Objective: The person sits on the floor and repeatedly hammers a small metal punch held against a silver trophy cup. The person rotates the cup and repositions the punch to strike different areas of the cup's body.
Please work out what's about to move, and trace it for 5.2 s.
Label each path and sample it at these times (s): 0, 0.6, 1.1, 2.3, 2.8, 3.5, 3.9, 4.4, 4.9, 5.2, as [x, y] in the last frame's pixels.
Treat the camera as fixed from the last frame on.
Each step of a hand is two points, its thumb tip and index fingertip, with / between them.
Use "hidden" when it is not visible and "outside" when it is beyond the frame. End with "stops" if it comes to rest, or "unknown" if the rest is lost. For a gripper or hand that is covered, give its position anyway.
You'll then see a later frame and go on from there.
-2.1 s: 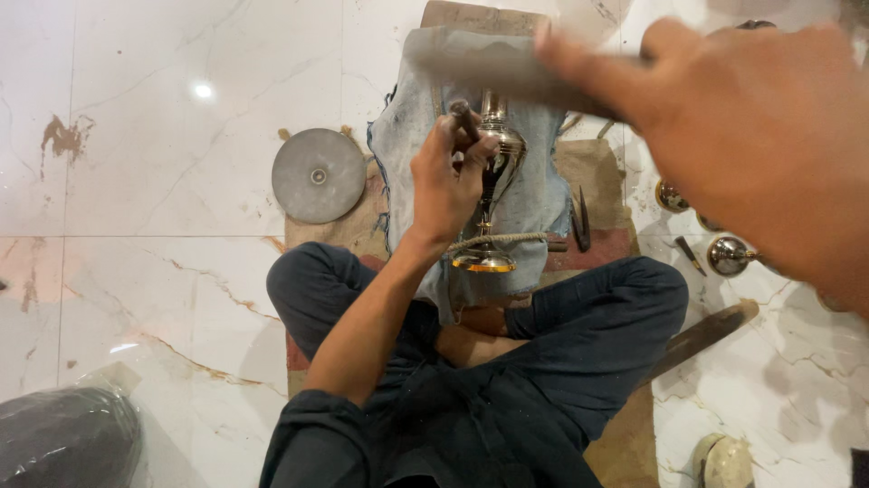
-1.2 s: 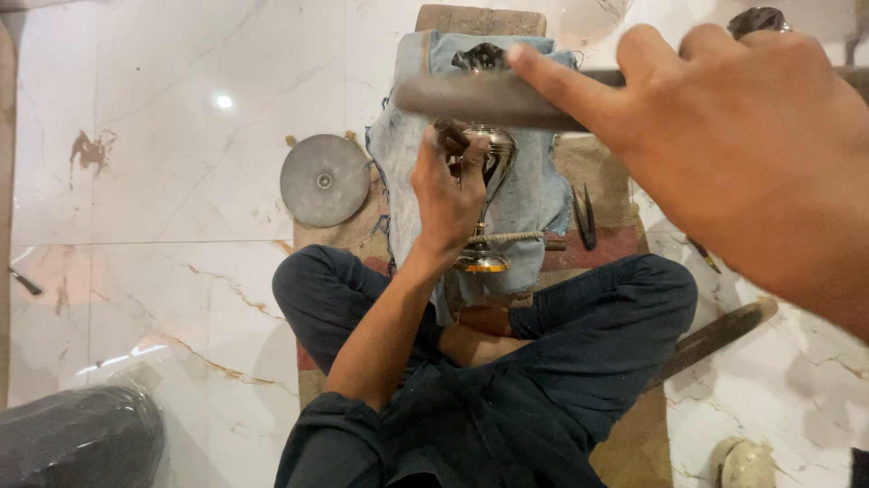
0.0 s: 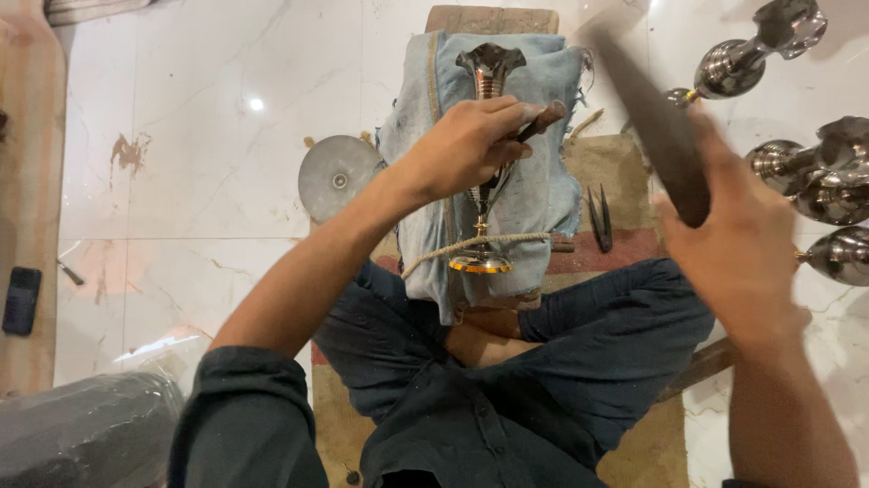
long dark wooden striking stick: [679, 163] [694, 206] [629, 208] [586, 155] [666, 161] [664, 163] [642, 221] [651, 269] [653, 220] [750, 202]
small metal punch: [532, 129] [546, 139] [535, 140] [456, 176] [466, 145] [505, 142] [547, 156] [564, 115] [553, 147] [548, 141]
left hand: [527, 151]/[542, 112] [532, 161]/[548, 138] [523, 166]/[553, 123] [487, 166]/[472, 156] [491, 149]/[478, 136] [511, 160]/[512, 124] [531, 176]/[561, 144] [547, 156]/[584, 117] [529, 166]/[573, 131] [530, 165]/[565, 129]
right hand: [671, 200]/[701, 119] [628, 235]/[700, 174] [615, 238]/[648, 176] [615, 155]/[492, 113] [674, 168]/[578, 110] [677, 186]/[659, 87] [636, 241]/[707, 188] [588, 281]/[667, 249] [635, 256]/[671, 202] [652, 237]/[711, 192]

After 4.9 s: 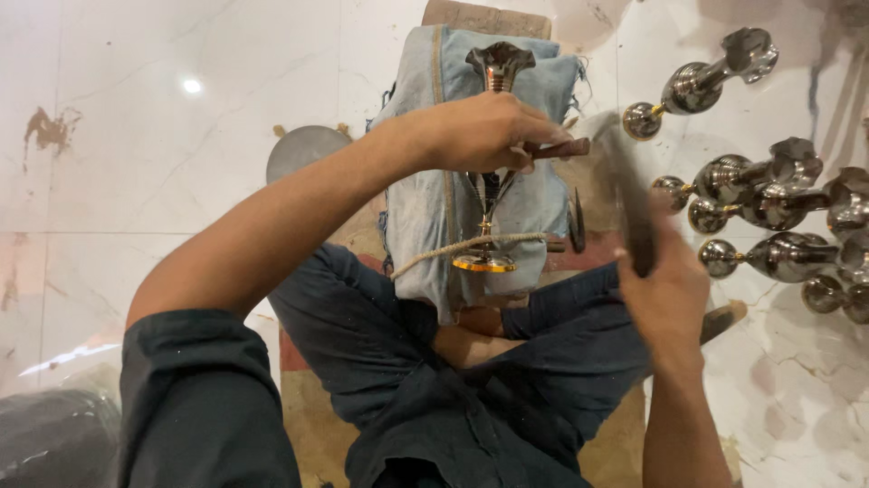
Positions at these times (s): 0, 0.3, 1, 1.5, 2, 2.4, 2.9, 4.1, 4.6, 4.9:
long dark wooden striking stick: [635, 224] [728, 209] [604, 110] [634, 145] [660, 136] [664, 142] [674, 140] [616, 273] [599, 250] [687, 235]
small metal punch: [551, 150] [550, 144] [474, 132] [445, 151] [463, 152] [478, 150] [508, 131] [554, 181] [570, 126] [576, 137]
left hand: [526, 168]/[571, 136] [531, 167]/[567, 133] [499, 149]/[490, 130] [467, 147]/[454, 141] [493, 153]/[470, 135] [504, 150]/[491, 132] [515, 150]/[519, 116] [530, 188]/[550, 183] [541, 152]/[582, 110] [547, 158]/[589, 132]
right hand: [617, 256]/[654, 207] [638, 239]/[695, 199] [666, 137]/[572, 69] [640, 159]/[515, 96] [655, 160]/[588, 94] [687, 154]/[599, 94] [674, 190]/[659, 111] [576, 279]/[643, 249] [571, 275]/[652, 229] [623, 245]/[674, 216]

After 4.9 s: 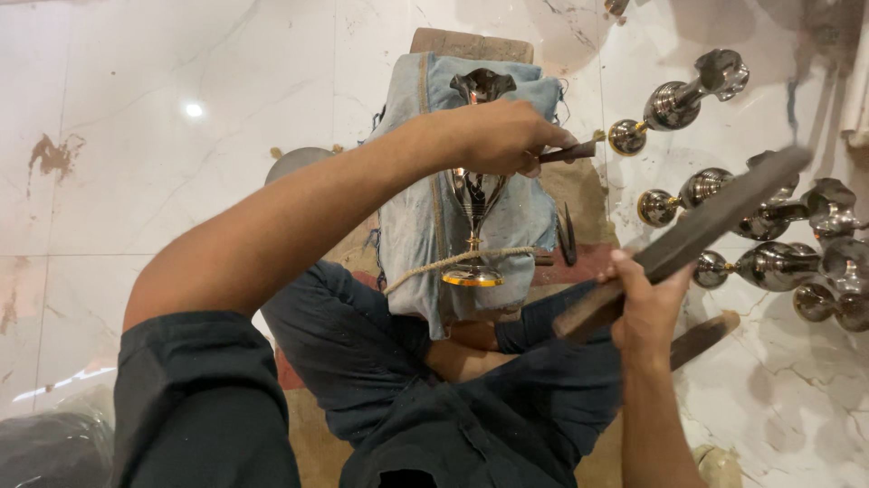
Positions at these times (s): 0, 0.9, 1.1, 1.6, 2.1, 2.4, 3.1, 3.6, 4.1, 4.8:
long dark wooden striking stick: [672, 247] [649, 258] [617, 275] [683, 242] [652, 114] [672, 88] [680, 242] [603, 238] [661, 160] [565, 86]
small metal punch: [559, 155] [558, 173] [564, 165] [554, 149] [489, 124] [483, 120] [545, 159] [539, 139] [507, 129] [454, 133]
left hand: [533, 175]/[572, 149] [532, 187]/[568, 172] [542, 177]/[584, 158] [526, 169]/[565, 142] [501, 150]/[495, 108] [498, 149]/[491, 108] [525, 178]/[560, 149] [524, 169]/[554, 135] [506, 157]/[517, 121] [475, 146]/[464, 129]
right hand: [611, 257]/[659, 228] [600, 281]/[661, 234] [577, 294]/[639, 251] [609, 257]/[668, 219] [645, 154]/[637, 40] [655, 135]/outside [630, 271]/[700, 214] [617, 273]/[628, 204] [651, 198]/[680, 93] [616, 104]/[511, 27]

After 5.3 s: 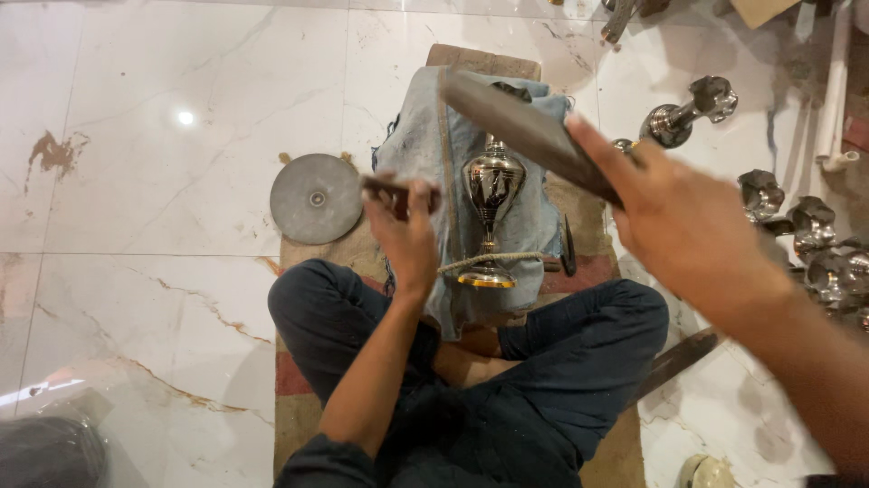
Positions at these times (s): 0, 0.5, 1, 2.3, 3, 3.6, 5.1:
long dark wooden striking stick: [597, 174] [548, 278] [624, 230] [665, 245] [676, 174] [656, 134] [747, 165]
small metal punch: [391, 187] [482, 254] [500, 135] [541, 130] [537, 141] [508, 134] [534, 158]
left hand: [420, 186]/[402, 179] [508, 243]/[495, 230] [515, 159]/[508, 110] [532, 163]/[559, 113] [531, 167]/[552, 119] [515, 159]/[514, 121] [527, 183]/[549, 140]
right hand: [636, 198]/[581, 139] [509, 307]/[529, 271] [594, 251]/[641, 181] [615, 264]/[679, 218] [664, 207]/[683, 127] [691, 174]/[652, 81] [675, 213]/[742, 143]

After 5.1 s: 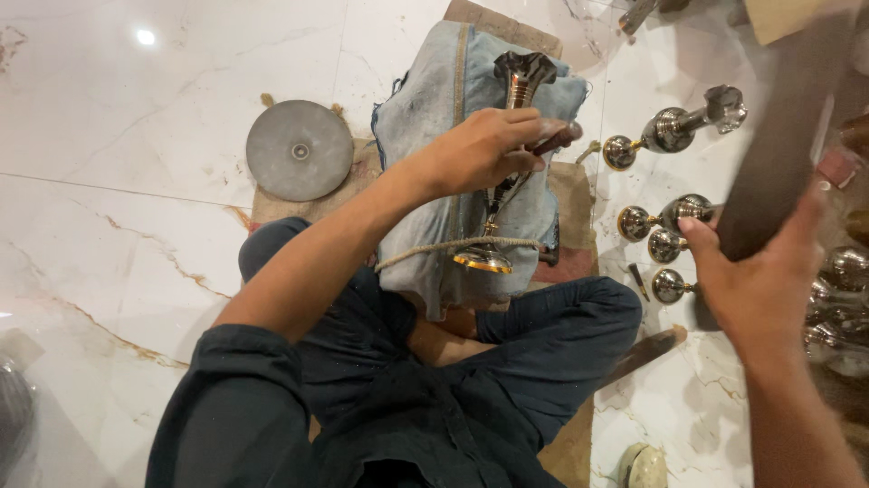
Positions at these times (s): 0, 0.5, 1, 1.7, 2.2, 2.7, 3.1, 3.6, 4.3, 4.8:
long dark wooden striking stick: [763, 183] [650, 256] [754, 166] [644, 99] [630, 147] [650, 165] [657, 157] [681, 198] [613, 271] [686, 217]
small metal punch: [549, 142] [551, 150] [540, 126] [488, 122] [462, 179] [463, 174] [479, 148] [526, 151] [556, 193] [512, 130]
left hand: [537, 168]/[568, 126] [545, 167]/[577, 136] [537, 154]/[556, 108] [508, 144]/[501, 115] [488, 168]/[468, 154] [493, 163]/[480, 146] [505, 151]/[493, 142] [528, 167]/[539, 137] [538, 198]/[574, 187] [521, 158]/[528, 112]
right hand: [680, 220]/[764, 159] [622, 276]/[684, 226] [663, 197]/[730, 134] [683, 121]/[605, 38] [586, 157]/[464, 104] [610, 168]/[504, 109] [687, 172]/[598, 103] [685, 226]/[697, 133] [600, 283]/[663, 261] [671, 233]/[665, 164]

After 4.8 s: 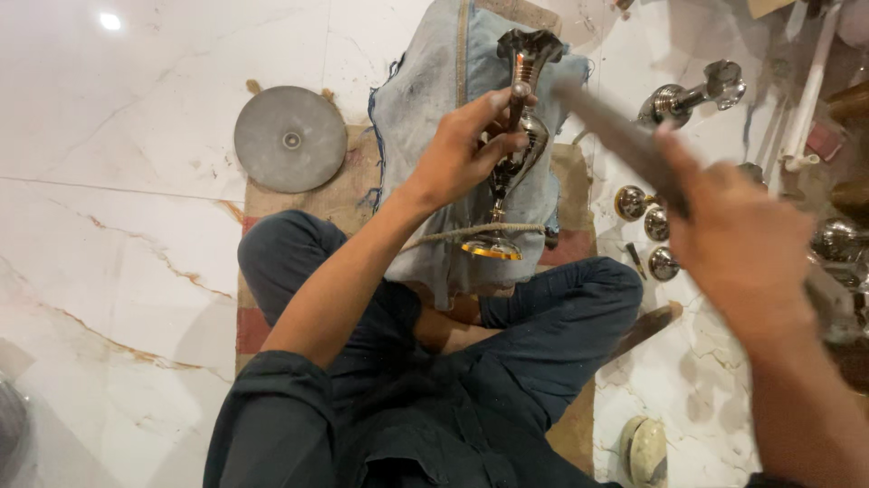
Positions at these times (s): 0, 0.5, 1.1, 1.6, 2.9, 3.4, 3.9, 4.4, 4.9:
long dark wooden striking stick: [693, 197] [655, 115] [613, 157] [616, 220] [554, 285] [635, 249] [610, 197] [633, 254] [579, 290]
small metal punch: [516, 113] [496, 123] [461, 168] [447, 216] [544, 189] [481, 118] [462, 162] [539, 166] [552, 162]
left hand: [526, 141]/[533, 93] [515, 144]/[507, 117] [491, 155]/[476, 141] [473, 209]/[451, 200] [521, 192]/[547, 183] [518, 140]/[511, 98] [493, 157]/[483, 140] [516, 182]/[555, 156] [529, 179]/[569, 147]
right hand: [676, 213]/[672, 143] [677, 131]/[618, 44] [639, 156]/[527, 100] [578, 256]/[622, 208] [529, 315]/[546, 292] [595, 283]/[647, 244] [616, 255]/[629, 161] [605, 287]/[644, 242] [560, 307]/[573, 278]

